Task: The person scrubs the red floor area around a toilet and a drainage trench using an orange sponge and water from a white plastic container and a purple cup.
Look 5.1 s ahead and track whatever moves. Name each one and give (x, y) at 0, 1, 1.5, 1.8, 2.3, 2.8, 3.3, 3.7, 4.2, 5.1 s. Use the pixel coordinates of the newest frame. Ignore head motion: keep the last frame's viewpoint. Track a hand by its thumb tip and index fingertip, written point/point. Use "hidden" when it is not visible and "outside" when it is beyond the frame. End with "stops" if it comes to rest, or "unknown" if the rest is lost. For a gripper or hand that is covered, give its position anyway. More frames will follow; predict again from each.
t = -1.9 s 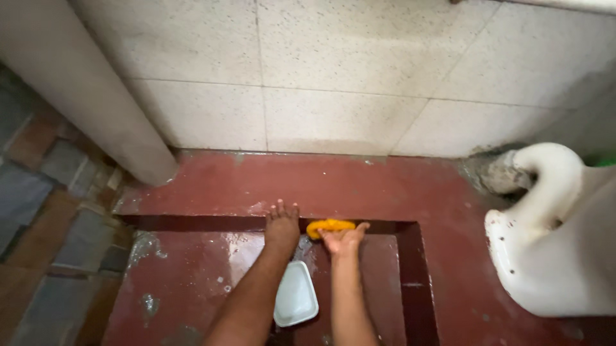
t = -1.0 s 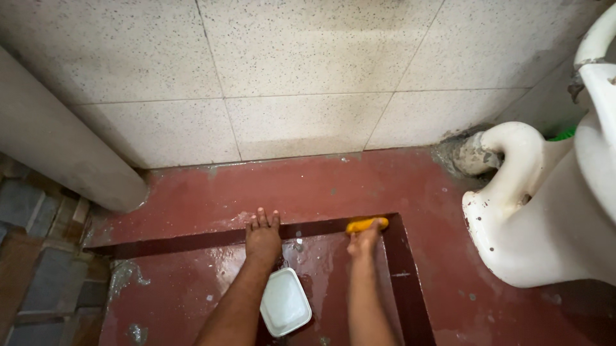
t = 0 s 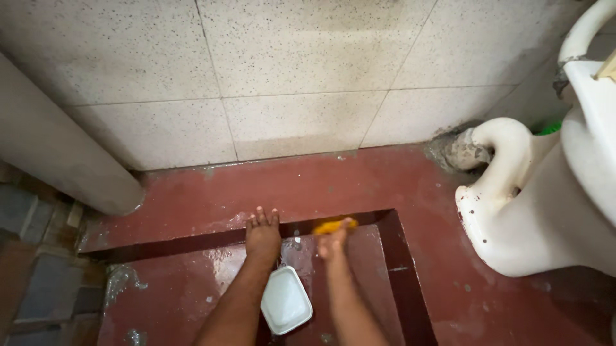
orange oval sponge: (335, 227) (366, 213) (362, 213) (298, 227) (345, 218) (267, 204) (300, 188) (361, 209) (373, 210) (299, 230)
left hand: (273, 226)/(273, 207) (268, 222)/(272, 205) (267, 225)/(271, 202) (268, 224)/(271, 202) (283, 230)/(279, 210) (258, 219)/(251, 207) (271, 213)/(259, 200) (276, 213)/(262, 199) (276, 217)/(261, 201) (268, 211)/(260, 199)
right hand: (345, 215)/(329, 213) (364, 208)/(357, 205) (357, 208)/(365, 211) (321, 215)/(305, 218) (339, 215)/(348, 211) (269, 225)/(267, 207) (291, 210)/(290, 202) (346, 221)/(354, 211) (375, 210)/(383, 210) (329, 219)/(308, 214)

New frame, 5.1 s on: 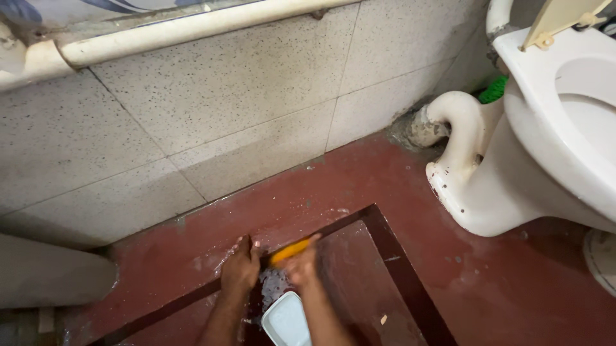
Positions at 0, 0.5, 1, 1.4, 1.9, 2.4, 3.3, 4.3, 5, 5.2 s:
orange oval sponge: (291, 252) (339, 229) (308, 233) (221, 247) (256, 227) (126, 258) (146, 271) (359, 169) (321, 209) (393, 188)
left hand: (256, 245)/(245, 234) (258, 247)/(243, 234) (251, 246)/(242, 234) (228, 267)/(209, 256) (260, 241)/(250, 224) (150, 267)/(129, 253) (173, 277)/(152, 263) (253, 247)/(247, 231) (266, 248)/(251, 229) (277, 246)/(258, 223)
right hand: (317, 234)/(295, 234) (348, 226)/(336, 231) (282, 243)/(303, 225) (240, 243)/(235, 234) (269, 224)/(268, 209) (266, 223)/(271, 205) (268, 226)/(275, 201) (345, 187)/(347, 166) (328, 229)/(317, 218) (372, 196)/(379, 184)

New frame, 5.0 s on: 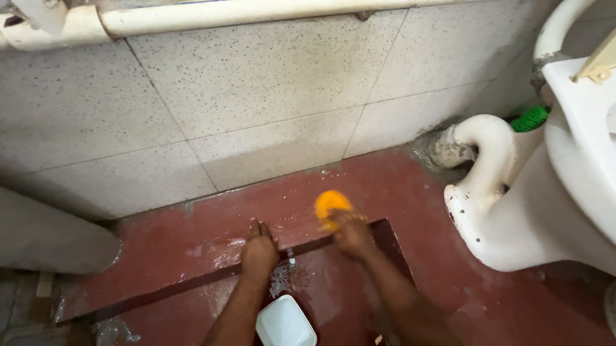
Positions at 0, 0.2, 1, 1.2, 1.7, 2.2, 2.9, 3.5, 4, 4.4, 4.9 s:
orange oval sponge: (334, 210) (409, 198) (431, 182) (382, 195) (289, 228) (245, 230) (247, 223) (248, 227) (361, 200) (267, 212) (436, 183)
left hand: (274, 240)/(262, 220) (285, 240)/(270, 214) (284, 241)/(273, 215) (286, 241)/(272, 216) (278, 243)/(262, 229) (252, 234)/(237, 222) (244, 234)/(233, 220) (246, 238)/(228, 221) (244, 256)/(228, 235) (238, 255)/(227, 234) (236, 250)/(228, 236)
right hand: (339, 231)/(329, 218) (387, 203)/(395, 192) (405, 194)/(420, 181) (367, 208)/(373, 197) (298, 227)/(306, 210) (261, 235)/(256, 224) (251, 240)/(249, 224) (254, 248)/(247, 229) (332, 217)/(344, 196) (261, 243)/(254, 220) (403, 186)/(420, 172)

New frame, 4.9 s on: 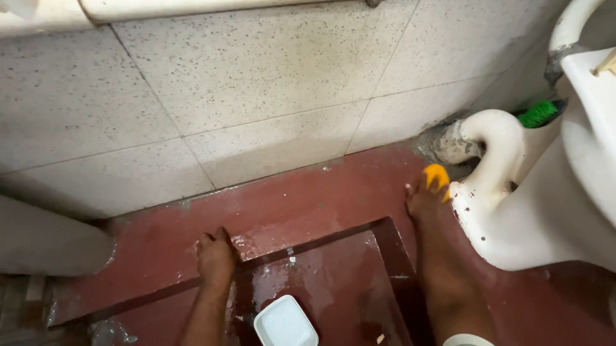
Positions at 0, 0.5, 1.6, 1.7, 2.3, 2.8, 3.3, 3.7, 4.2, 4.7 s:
orange oval sponge: (436, 182) (347, 192) (298, 212) (338, 201) (239, 211) (262, 231) (323, 210) (353, 207) (356, 209) (392, 272)
left hand: (232, 249)/(224, 235) (233, 246)/(224, 233) (239, 254)/(224, 230) (239, 253)/(223, 229) (240, 251)/(222, 228) (243, 256)/(218, 230) (248, 255)/(218, 227) (252, 255)/(214, 226) (277, 247)/(272, 219) (286, 247)/(275, 216)
right hand: (403, 184)/(419, 170) (336, 220)/(339, 192) (291, 241)/(291, 222) (316, 221)/(324, 202) (246, 238)/(240, 221) (257, 259)/(255, 234) (311, 233)/(313, 214) (341, 222)/(341, 203) (354, 230)/(343, 210) (389, 282)/(387, 266)

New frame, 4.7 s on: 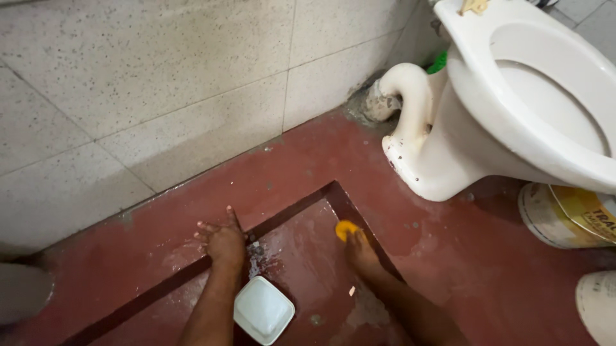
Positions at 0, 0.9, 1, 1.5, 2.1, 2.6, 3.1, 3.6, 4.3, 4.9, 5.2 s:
orange oval sponge: (348, 233) (354, 219) (362, 233) (366, 245) (365, 239) (352, 234) (311, 302) stops
white and purple plastic container: (263, 309) (263, 309) (263, 309) (263, 309) (260, 302) (252, 307) (244, 313) (248, 301) (230, 308) (227, 315) (229, 308)
left hand: (245, 234)/(229, 207) (246, 235)/(226, 206) (245, 235)/(226, 206) (243, 233)/(224, 206) (254, 311)/(235, 314) (250, 326)/(250, 328) (241, 331)/(245, 330) (239, 315)/(236, 319) (216, 321)/(203, 307) (249, 317)/(176, 325) (232, 318)/(176, 326)
right hand: (349, 244)/(344, 230) (356, 242)/(353, 231) (362, 252)/(358, 241) (368, 266)/(358, 257) (370, 258)/(356, 250) (350, 252)/(342, 243) (310, 295)/(307, 286) (276, 287)/(269, 277) (269, 247)/(262, 249) (273, 247)/(259, 249) (270, 247)/(257, 245)

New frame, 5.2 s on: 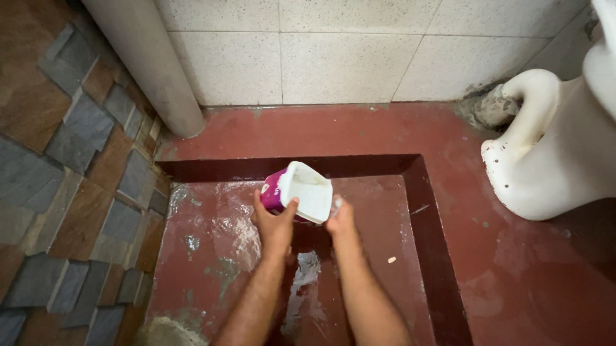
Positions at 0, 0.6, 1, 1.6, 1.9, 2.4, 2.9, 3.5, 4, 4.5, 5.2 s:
white and purple plastic container: (298, 192) (285, 193) (280, 195) (178, 193) (190, 198) (194, 189) (214, 191) (269, 193) (294, 196) (283, 184) (293, 211)
left hand: (297, 202)/(255, 191) (286, 203)/(241, 194) (291, 211)/(239, 188) (165, 205)/(146, 203) (184, 206)/(144, 201) (176, 204)/(161, 200) (210, 203)/(175, 191) (261, 202)/(233, 191) (292, 208)/(257, 188) (269, 198)/(246, 191) (274, 216)/(268, 213)
right hand: (336, 190)/(326, 183) (368, 187)/(360, 190) (322, 197)/(311, 194) (269, 169)/(266, 159) (274, 184)/(264, 189) (270, 181)/(272, 171) (296, 188)/(285, 192) (372, 178)/(368, 176) (372, 204)/(361, 205) (341, 182)/(342, 173) (326, 203)/(327, 197)

